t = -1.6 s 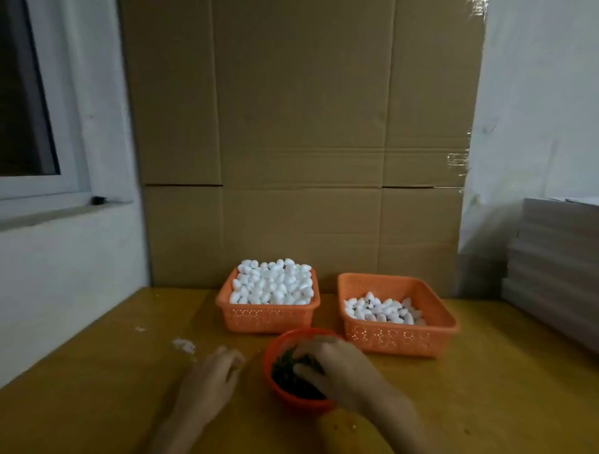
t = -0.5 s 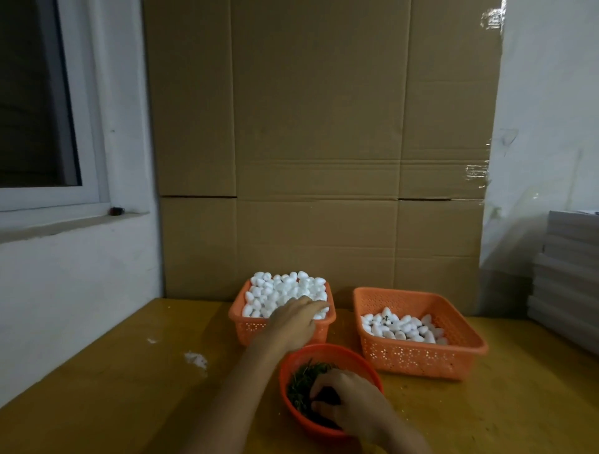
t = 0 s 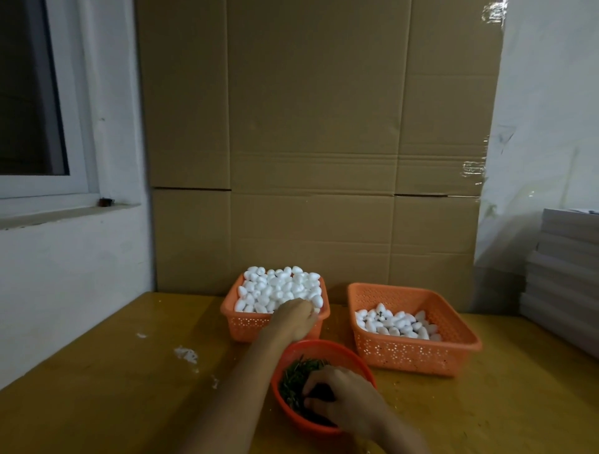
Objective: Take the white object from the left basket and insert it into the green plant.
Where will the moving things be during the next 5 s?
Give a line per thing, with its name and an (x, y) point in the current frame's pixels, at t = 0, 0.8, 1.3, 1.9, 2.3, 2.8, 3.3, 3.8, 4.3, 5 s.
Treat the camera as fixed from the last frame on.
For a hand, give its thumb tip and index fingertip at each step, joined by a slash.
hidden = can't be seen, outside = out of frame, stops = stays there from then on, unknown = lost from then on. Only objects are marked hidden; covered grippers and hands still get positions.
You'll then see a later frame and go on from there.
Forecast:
white foam bud: hidden (296, 288) (270, 322) (268, 321) (269, 324) (269, 326) (271, 324) (271, 325) (274, 327) (276, 329)
left hand: (315, 309)/(306, 323) (300, 291)/(299, 280) (271, 329)/(269, 315) (268, 329)/(264, 314) (272, 333)/(268, 319) (274, 337)/(271, 322) (271, 330)/(269, 318) (266, 323)/(267, 316) (274, 330)/(272, 321) (275, 332)/(273, 322)
right hand: (305, 395)/(300, 387) (303, 393)/(299, 382) (315, 372)/(327, 381) (314, 375)/(327, 390) stops

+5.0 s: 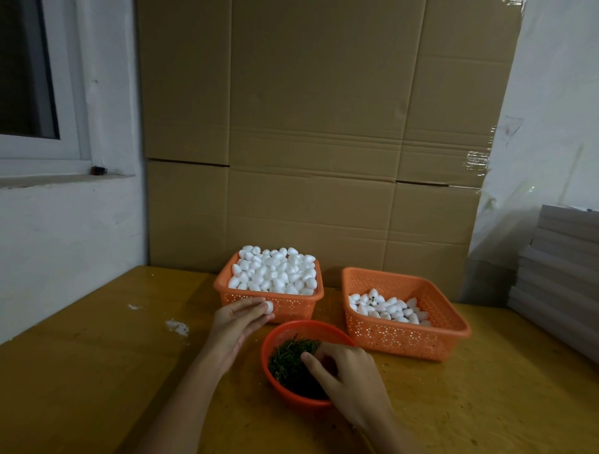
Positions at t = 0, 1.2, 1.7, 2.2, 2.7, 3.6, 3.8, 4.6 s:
white foam bud: (269, 307) (268, 312) (268, 310) (264, 308) (263, 304) (266, 303) (264, 301) (282, 302)
left hand: (267, 309)/(265, 300) (269, 309)/(268, 301) (268, 305)/(268, 302) (263, 300)/(266, 301) (258, 297)/(262, 295) (270, 306)/(266, 294) (263, 296)/(264, 293) (282, 301)/(282, 290)
right hand: (304, 351)/(315, 369) (297, 375)/(298, 370) (303, 382)/(302, 375) (311, 380)/(304, 376) (322, 354)/(313, 349) (320, 375)/(311, 373) (321, 364)/(314, 365) (320, 346)/(326, 348)

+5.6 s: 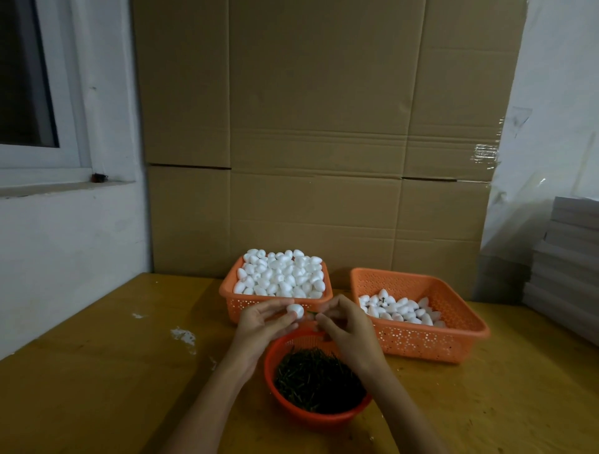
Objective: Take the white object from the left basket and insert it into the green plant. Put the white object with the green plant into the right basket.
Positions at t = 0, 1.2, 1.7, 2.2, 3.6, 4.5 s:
white foam bud: (296, 311) (304, 316) (309, 314) (313, 314) hidden hidden
left hand: (299, 313)/(294, 298) (310, 322)/(303, 307) (313, 323)/(303, 292) (315, 324)/(309, 296) (302, 307)/(304, 305) (313, 292)/(297, 311)
right hand: (319, 316)/(320, 313) (318, 323)/(319, 319) (314, 330)/(326, 325) (317, 328)/(326, 321) (309, 382)/(303, 374) (305, 382)/(302, 374)

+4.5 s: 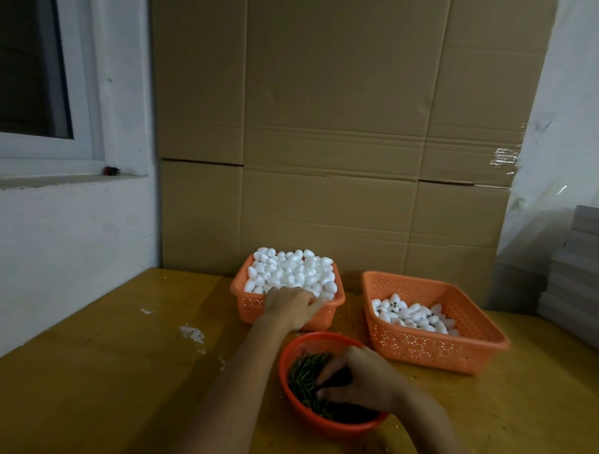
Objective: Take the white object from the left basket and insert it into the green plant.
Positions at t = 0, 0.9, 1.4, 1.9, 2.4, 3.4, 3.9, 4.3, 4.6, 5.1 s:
white foam bud: hidden (281, 270) (315, 301) (321, 323) (318, 319) (317, 322) (319, 322) (321, 325) stops
left hand: (325, 295)/(307, 313) (288, 274)/(283, 267) (321, 304)/(315, 292) (326, 334)/(323, 315) (324, 328)/(320, 304) (320, 329)/(325, 315) (321, 332)/(316, 316) (323, 338)/(319, 321) (322, 339)/(324, 323) (324, 341)/(322, 318)
right hand: (318, 388)/(314, 379) (318, 390)/(314, 383) (324, 385)/(322, 385) (338, 344)/(333, 340) (329, 363)/(326, 358) (324, 375)/(316, 370) stops

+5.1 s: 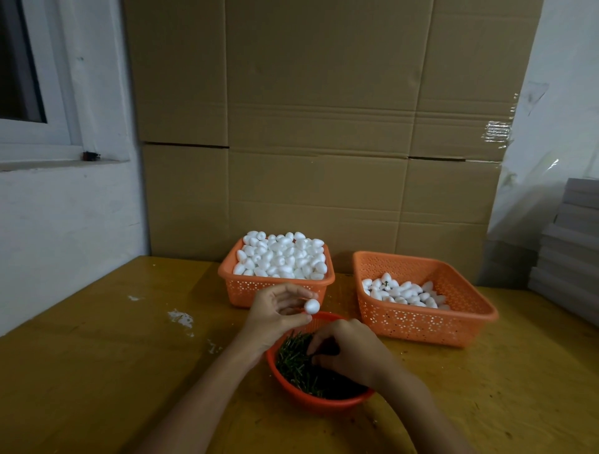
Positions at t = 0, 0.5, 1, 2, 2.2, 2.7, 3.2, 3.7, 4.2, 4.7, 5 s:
short green stem: hidden hidden hidden hidden hidden hidden hidden (309, 335) (321, 316) (328, 312) (329, 308)
left hand: (312, 319)/(311, 296) (314, 317)/(317, 296) (316, 317)/(318, 299) (315, 301)/(311, 289) stops
right hand: (314, 355)/(306, 349) (315, 356)/(307, 350) (315, 356)/(307, 349) (318, 336)/(317, 331) (321, 328)/(322, 323) (314, 335)/(319, 337) (312, 362)/(306, 356) (315, 336)/(312, 334) (326, 321)/(324, 310) (337, 313)/(331, 304) (337, 312)/(332, 303)

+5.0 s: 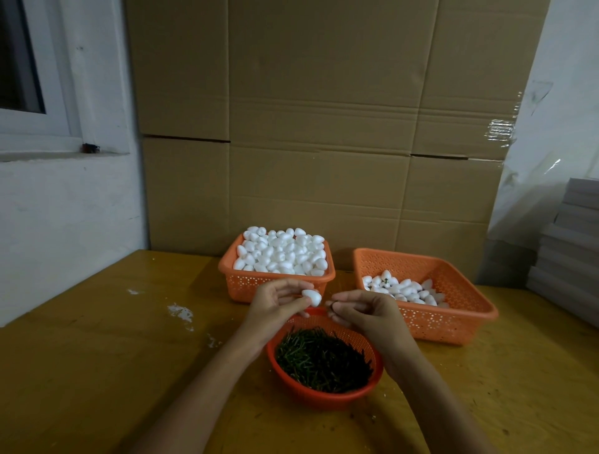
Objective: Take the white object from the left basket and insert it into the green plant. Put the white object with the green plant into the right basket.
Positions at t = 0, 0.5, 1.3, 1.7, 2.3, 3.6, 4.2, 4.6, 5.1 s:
white foam bud: (312, 297) (312, 297) (315, 296) (317, 301) (324, 308) (321, 303) (374, 274) hidden hidden
short green stem: (329, 304) (329, 303) (323, 307) (324, 311) (325, 319) (322, 315) (376, 286) hidden hidden
left hand: (313, 299)/(313, 287) (313, 300)/(312, 288) (314, 299)/(310, 285) (318, 304)/(313, 291) (326, 312)/(321, 276) (325, 309)/(323, 288) (307, 287)/(315, 285) (307, 285)/(316, 290) (307, 292)/(313, 295)
right hand: (337, 309)/(332, 300) (336, 305)/(335, 304) (328, 313)/(341, 307) (328, 314)/(342, 309) (325, 322)/(336, 311) (321, 322)/(334, 310) (369, 292)/(379, 290) (399, 294)/(405, 295) (312, 343)/(310, 333)

